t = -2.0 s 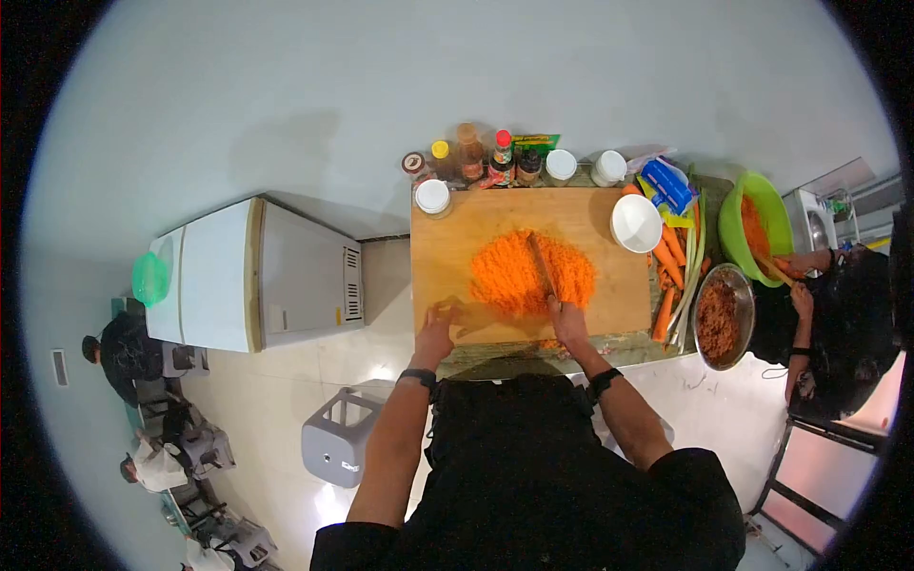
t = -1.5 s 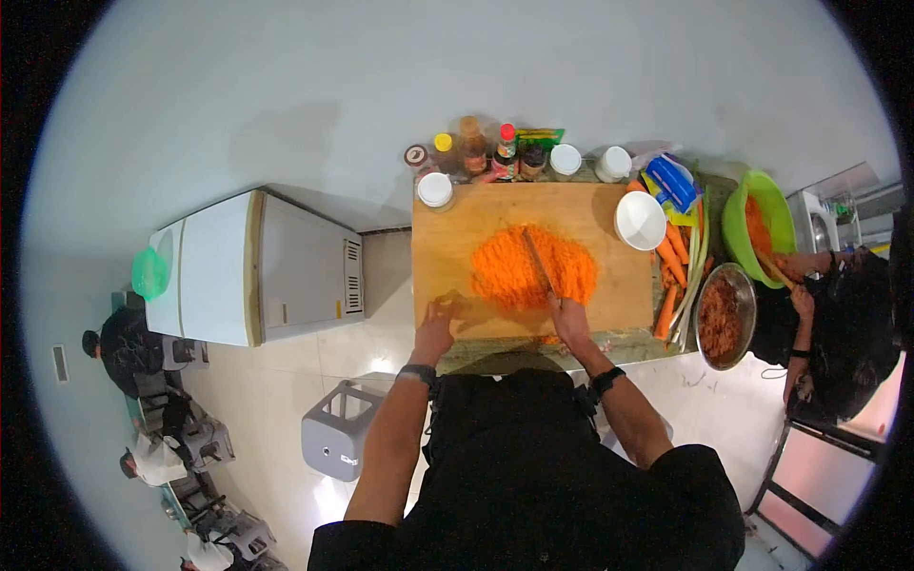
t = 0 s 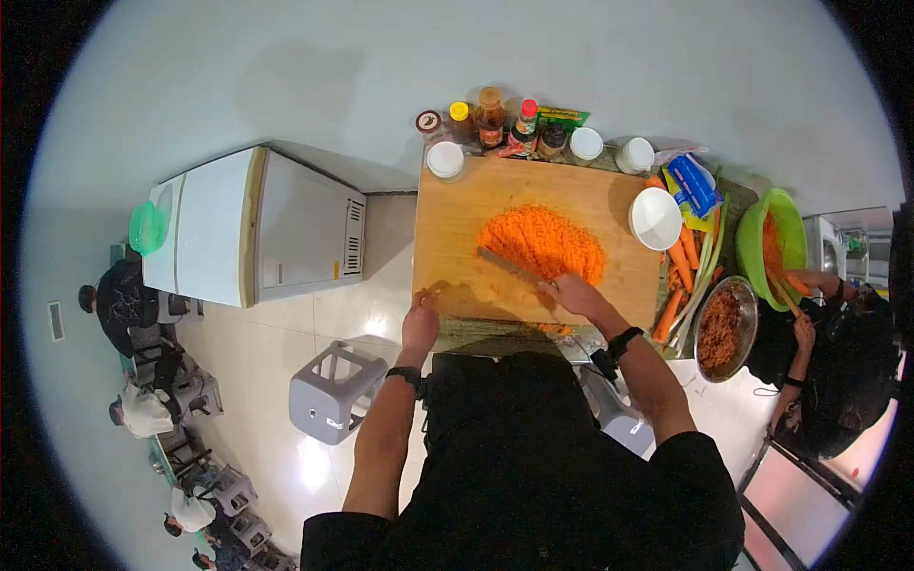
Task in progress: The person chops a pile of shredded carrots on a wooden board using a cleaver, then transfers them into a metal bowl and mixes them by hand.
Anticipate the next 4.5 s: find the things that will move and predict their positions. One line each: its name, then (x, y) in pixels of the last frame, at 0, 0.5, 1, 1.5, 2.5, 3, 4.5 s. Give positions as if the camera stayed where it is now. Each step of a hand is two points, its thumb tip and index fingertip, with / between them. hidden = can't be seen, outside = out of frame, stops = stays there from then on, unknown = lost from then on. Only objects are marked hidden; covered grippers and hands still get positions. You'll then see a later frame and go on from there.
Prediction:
cleaver with wooden handle: (517, 268) (513, 278) (531, 258) (499, 254) (519, 261) (525, 260) (545, 254)
right hand: (541, 288)/(561, 299) (537, 305)/(550, 312) (533, 299)/(543, 294) (504, 289)/(511, 292) (524, 296)/(531, 304) (533, 292)/(540, 296) (552, 286)/(561, 301)

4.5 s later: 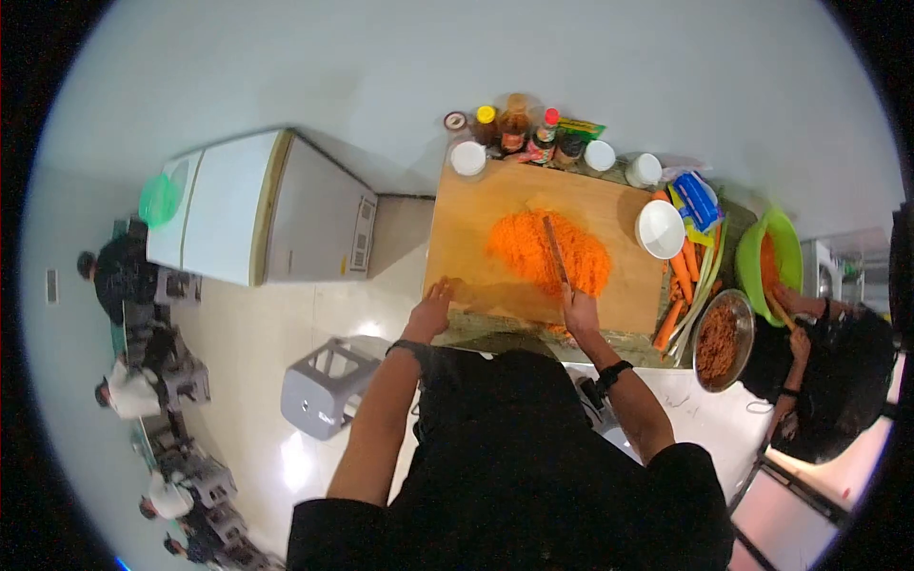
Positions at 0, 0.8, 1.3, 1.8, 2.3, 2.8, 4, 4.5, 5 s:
cleaver with wooden handle: (557, 254) (563, 249) (567, 254) (574, 254) (578, 262) (584, 264) (600, 263) (590, 268) (579, 281)
left hand: (441, 320)/(451, 287) (437, 317)/(450, 287) (438, 319)/(450, 288) (438, 318)/(451, 287) (469, 297)/(476, 275) (519, 291)/(531, 272) (491, 301)/(499, 271) stops
right hand: (563, 285)/(569, 301) (568, 278)/(573, 295) (573, 287)/(579, 302) (578, 286)/(582, 303) (584, 291)/(587, 309) (592, 292)/(594, 310) (607, 291)/(605, 308) (603, 297)/(602, 309) (591, 307)/(594, 322)

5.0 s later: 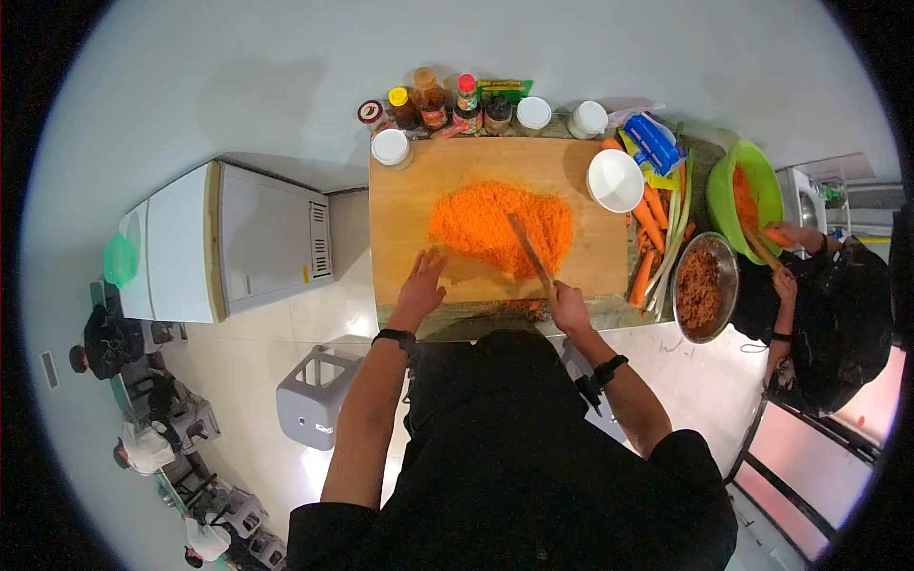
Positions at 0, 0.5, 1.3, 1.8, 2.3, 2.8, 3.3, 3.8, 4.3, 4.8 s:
cleaver with wooden handle: (531, 253) (519, 261) (557, 234) (567, 208) (578, 196) (551, 186) (511, 205) (566, 253) (508, 224) (438, 249)
pile of shredded carrots: (500, 226) (500, 226) (500, 226) (500, 226) (500, 226) (500, 226) (487, 230) (493, 231) (478, 218) (484, 214)
left hand: (440, 289)/(445, 259) (428, 286)/(440, 261) (431, 287)/(438, 261) (432, 290)/(438, 263) (433, 289)/(436, 265) (454, 264)/(441, 238) (428, 253)/(424, 231) (416, 267)/(414, 245) (435, 268)/(437, 245) (395, 215)/(397, 208)
right hand: (547, 279)/(555, 292) (541, 294)/(552, 297) (569, 266)/(575, 277) (570, 243)/(577, 248) (581, 229)/(585, 239) (556, 219)/(564, 229) (533, 238)/(541, 241) (553, 285)/(557, 296) (502, 255)/(508, 274) (454, 277)/(463, 300)

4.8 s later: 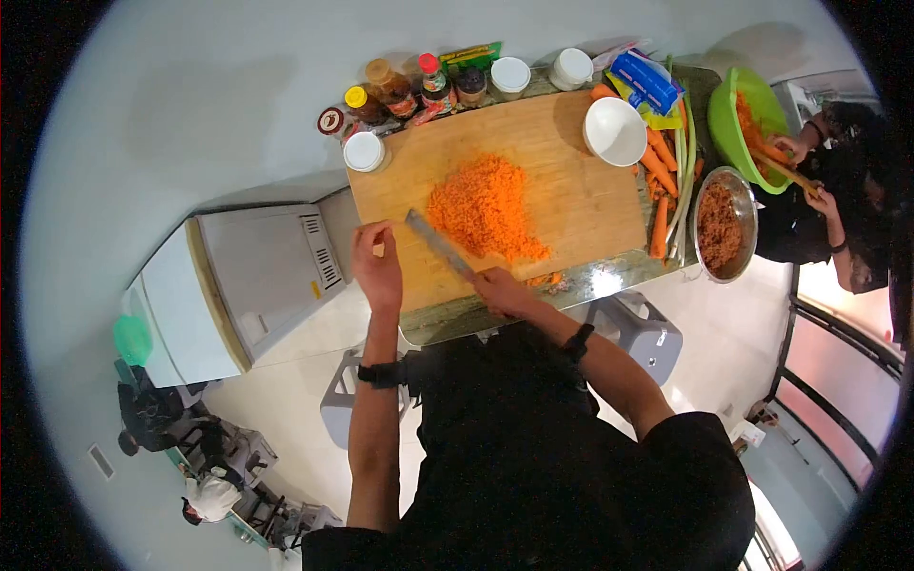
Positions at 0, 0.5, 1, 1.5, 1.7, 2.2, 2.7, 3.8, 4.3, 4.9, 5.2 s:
cleaver with wooden handle: (443, 247) (483, 229) (558, 191) (506, 207) (491, 218) (509, 219) (525, 199) (576, 222) (528, 231) (525, 197) (521, 184)
pile of shredded carrots: (483, 207) (491, 193) (488, 204) (482, 202) (477, 204) (484, 203) (484, 203) (484, 203) (481, 205) (468, 208) (463, 212)
left hand: (388, 232)/(388, 225) (411, 248)/(413, 242) (440, 251)/(437, 242) (447, 263)/(440, 250) (453, 262)/(444, 247) (457, 256)/(450, 244) (492, 262)/(494, 242) (463, 233)/(455, 209) (479, 214)/(465, 185) (455, 227)/(450, 204) (452, 226)/(459, 213)
right hand: (467, 273)/(481, 293) (510, 245)/(512, 243) (563, 232)/(570, 238) (513, 242)/(518, 251) (506, 251)/(513, 264) (525, 263)/(535, 266) (543, 238)/(541, 256) (596, 252)/(595, 262) (544, 270)/(552, 270) (547, 234)/(556, 237) (543, 221)/(553, 225)

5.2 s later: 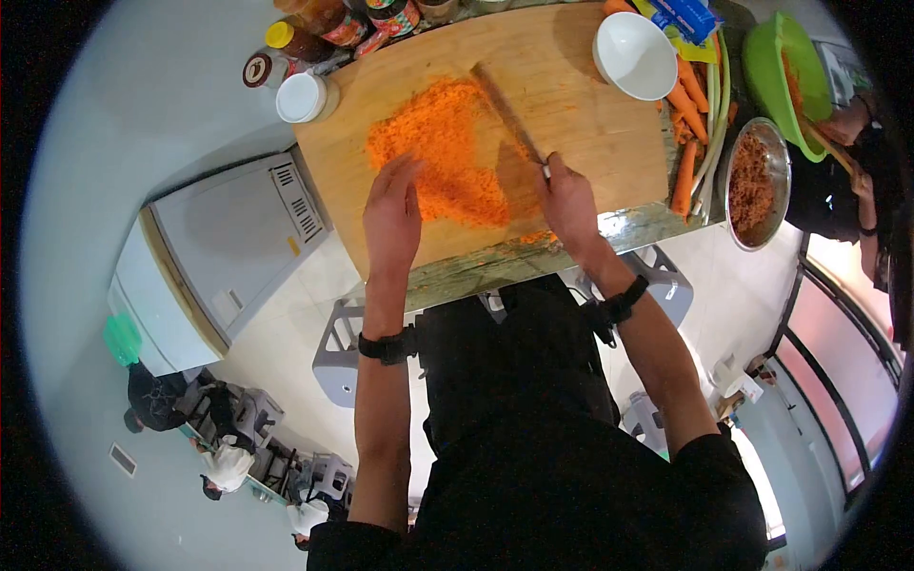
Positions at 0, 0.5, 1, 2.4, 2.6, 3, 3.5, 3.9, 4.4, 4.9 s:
cleaver with wooden handle: (510, 118) (488, 156) (456, 175) (433, 193) (430, 193) (426, 203) (451, 178) (453, 147) (458, 137) (550, 138)
left hand: (415, 182)/(423, 164) (400, 196)/(390, 179) (421, 195)/(406, 177) (362, 218)/(379, 201) (355, 222)/(374, 202) (343, 235)/(364, 213) (376, 234)/(385, 225) (411, 212)/(411, 198) (408, 217)/(404, 206) (406, 223)/(411, 210)
right hand: (540, 167)/(553, 171) (516, 215)/(531, 214) (491, 221)/(505, 213) (472, 232)/(484, 219) (472, 232)/(485, 218) (466, 241)/(478, 221) (479, 225)/(490, 213) (493, 194)/(508, 186) (496, 184)/(508, 167) (569, 184)/(576, 205)

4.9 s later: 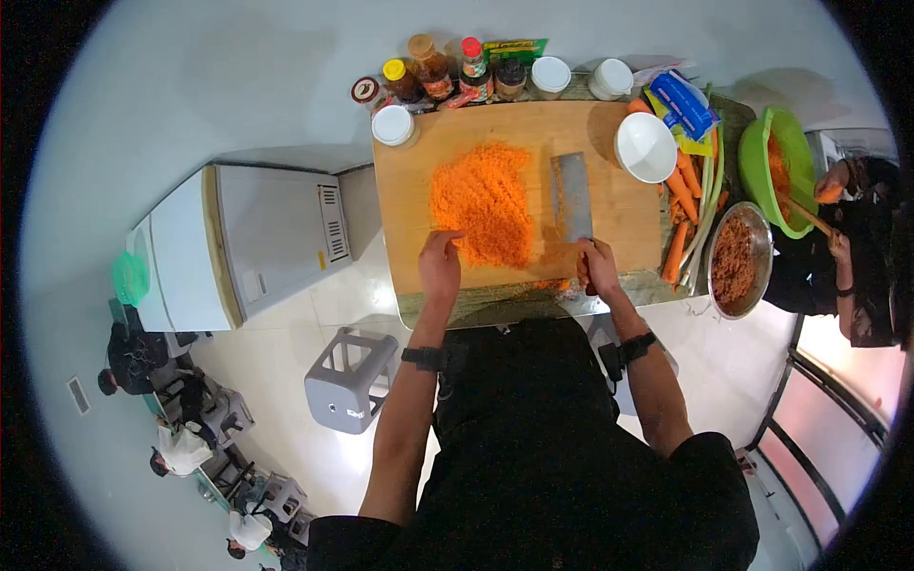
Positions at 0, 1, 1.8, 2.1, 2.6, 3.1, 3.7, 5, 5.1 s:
left hand: (453, 244)/(459, 235) (456, 222)/(479, 220) (439, 233)/(476, 225) (417, 246)/(444, 221) (382, 267)/(394, 251) (365, 290)/(372, 277) (358, 280)/(366, 267) (444, 310)/(447, 292) (446, 308)/(448, 289)
right hand: (581, 239)/(585, 256) (485, 269)/(487, 237) (504, 254)/(504, 240) (550, 256)/(554, 251) (594, 291)/(594, 291) (587, 307)/(582, 306) outside (638, 290)/(636, 294) (640, 290)/(638, 292)

